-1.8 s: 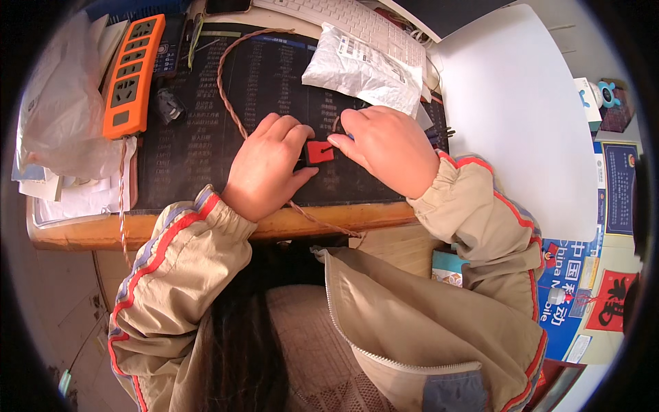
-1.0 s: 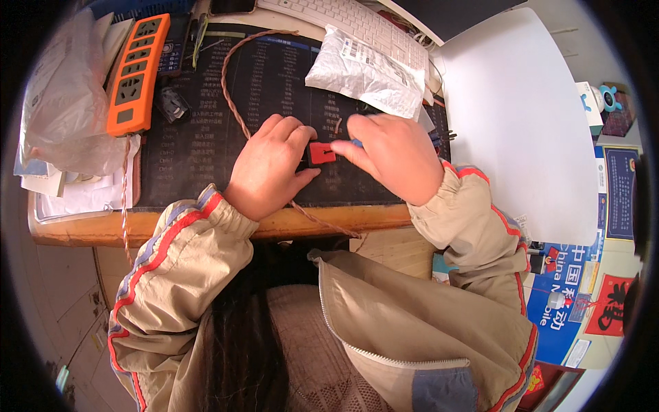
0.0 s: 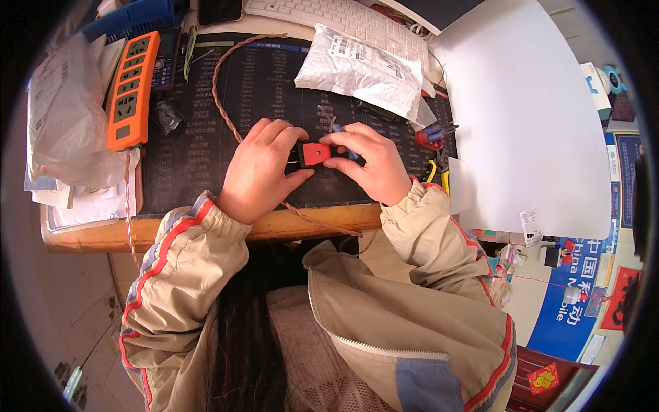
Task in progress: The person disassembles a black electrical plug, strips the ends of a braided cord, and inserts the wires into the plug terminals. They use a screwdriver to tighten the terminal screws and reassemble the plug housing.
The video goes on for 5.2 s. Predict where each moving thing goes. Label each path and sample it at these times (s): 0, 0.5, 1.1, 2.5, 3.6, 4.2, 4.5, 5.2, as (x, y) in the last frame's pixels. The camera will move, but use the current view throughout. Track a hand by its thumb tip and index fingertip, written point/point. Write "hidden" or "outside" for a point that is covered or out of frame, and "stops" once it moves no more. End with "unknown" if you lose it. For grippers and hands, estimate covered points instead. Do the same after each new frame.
black electrical plug body: (306, 156) (305, 158) (305, 158) (292, 150) (292, 162) stops
red plug cover: (316, 153) (314, 155) (331, 136) (327, 134) (327, 134) hidden hidden hidden
blue-handled screwdriver: (342, 135) (336, 141) (354, 121) (369, 141) (336, 145) (324, 123) (324, 131) (314, 128)
small white cord clamp: hidden hidden (309, 161) (334, 134) hidden hidden hidden hidden
left hand: (302, 171)/(303, 138) (300, 172)/(303, 138) (293, 175)/(302, 139) (285, 156)/(279, 111) (292, 178)/(293, 144) stops
right hand: (329, 167)/(325, 142) (322, 168)/(321, 143) (336, 152)/(339, 124) (354, 142)/(357, 117) (323, 154)/(335, 140) (300, 137)/(336, 124) (313, 141)/(328, 126) (299, 142)/(325, 129)

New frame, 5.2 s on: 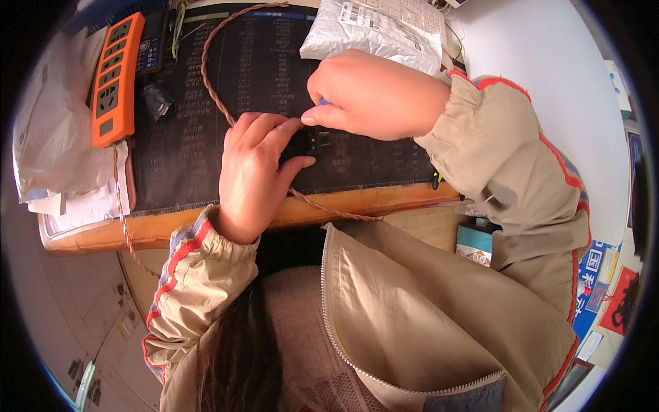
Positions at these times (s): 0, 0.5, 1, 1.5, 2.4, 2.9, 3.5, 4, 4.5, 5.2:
blue-handled screwdriver: (323, 104) (324, 119) (314, 125) (312, 127) (308, 131) hidden hidden hidden hidden (316, 129)
right hand: (306, 120)/(336, 105) (311, 137)/(331, 116) (304, 130)/(313, 111) (296, 105)/(314, 88) (304, 142)/(289, 118) (295, 117)/(339, 104) (307, 119)/(321, 96) (300, 132)/(285, 104) (308, 132)/(284, 109) (299, 139)/(276, 108)

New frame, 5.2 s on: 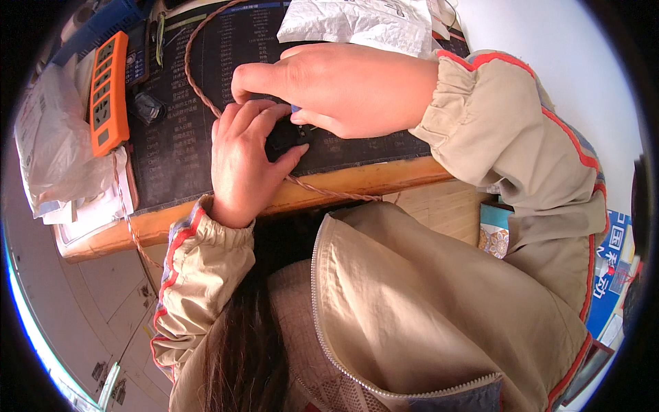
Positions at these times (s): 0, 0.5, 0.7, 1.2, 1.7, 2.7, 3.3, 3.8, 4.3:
black electrical plug body: (286, 135) (288, 135) (286, 135) (287, 134) (289, 133) (279, 134) (264, 132) (272, 135) (270, 135)
blue-handled screwdriver: (295, 108) (304, 98) (304, 97) (301, 94) hidden hidden (332, 106) (318, 95) (323, 98)
left hand: (294, 148)/(287, 112) (295, 149)/(286, 111) (293, 149)/(284, 112) (293, 147)/(284, 112) (292, 149)/(283, 111) (286, 144)/(272, 112) (285, 147)/(256, 106) (289, 150)/(272, 108) (282, 147)/(269, 109)
right hand: (281, 121)/(251, 93) (295, 114)/(263, 89) (291, 108)/(261, 82) (292, 105)/(268, 76) (289, 98)/(277, 71) (283, 109)/(290, 85) (293, 107)/(297, 115) (294, 116)/(299, 116) (296, 118)/(298, 116)

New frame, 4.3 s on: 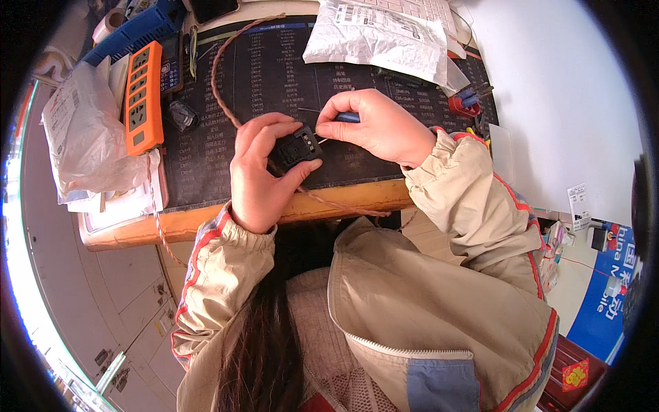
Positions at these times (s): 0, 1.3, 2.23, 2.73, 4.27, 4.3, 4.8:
black electrical plug body: (295, 148) (303, 155) (304, 153) (307, 150) (301, 157) (303, 155) (324, 128)
blue-handled screwdriver: (345, 116) (328, 122) (341, 114) (337, 117) (312, 127) (312, 125) (334, 107)
left hand: (306, 161)/(295, 125) (306, 172)/(300, 134) (308, 167)/(304, 126) (309, 167)/(304, 127) (309, 168)/(301, 142) (311, 170)/(302, 148) (336, 155)/(323, 121)
right hand: (320, 134)/(322, 132) (332, 146)/(325, 136) (333, 127)/(331, 98) (330, 129)/(330, 105) (308, 142)/(300, 110) (311, 142)/(304, 107) (324, 118)/(307, 94)

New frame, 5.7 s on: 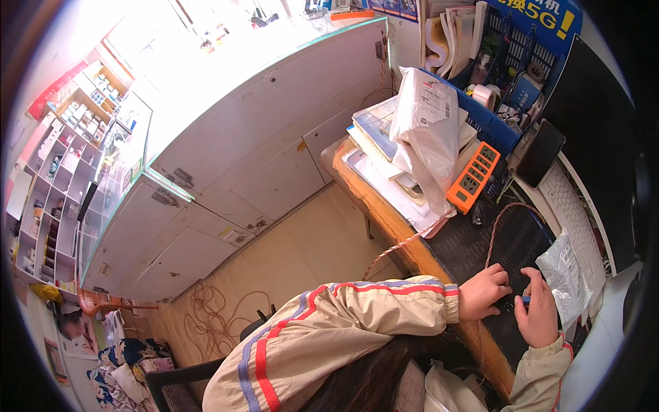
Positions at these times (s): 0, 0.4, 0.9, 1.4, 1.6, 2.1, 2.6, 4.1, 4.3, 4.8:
blue-handled screwdriver: (525, 300) (526, 300) (525, 301) (539, 309) (533, 318) (521, 312) (519, 314) hidden hidden hidden
left hand: (492, 315)/(508, 292) (493, 315)/(509, 292) (492, 316)/(509, 292) (485, 311)/(504, 291) (483, 308)/(504, 289) (483, 310)/(505, 290) (485, 311)/(505, 290) (491, 305)/(509, 288) (491, 299)/(509, 284) (498, 295)/(508, 273)
right hand: (519, 299)/(525, 272) (519, 302)/(525, 275) (519, 306)/(526, 277) (526, 308)/(539, 302) (518, 313)/(532, 312) (508, 310)/(523, 307) (507, 305)/(524, 310) (465, 379)/(462, 375) (432, 384)/(430, 376) (399, 358)/(400, 353)

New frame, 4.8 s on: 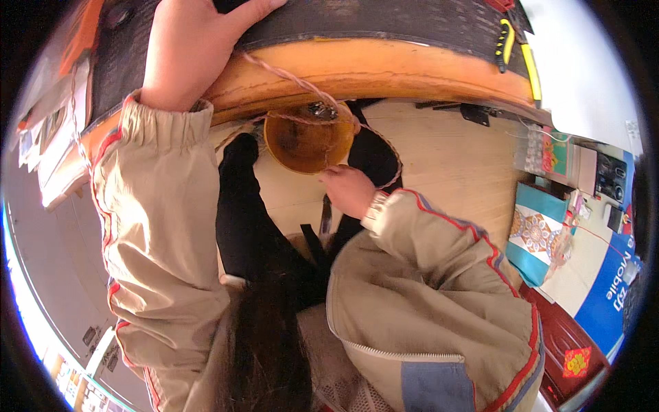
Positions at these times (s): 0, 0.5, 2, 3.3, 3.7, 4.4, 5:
black electrical plug body: outside outside outside (255, 9) outside (275, 13) (279, 14)
blue-handled screwdriver: hidden hidden hidden hidden (402, 144) outside outside
left hand: (269, 3)/outside (301, 23)/outside (297, 21)/outside (277, 18)/outside (280, 8)/outside (294, 32)/outside (293, 32)/outside
right hand: (329, 186)/(323, 181) (282, 141)/(282, 133) (309, 176)/(309, 159) (294, 145)/(301, 123) (392, 159)/(388, 138) outside outside

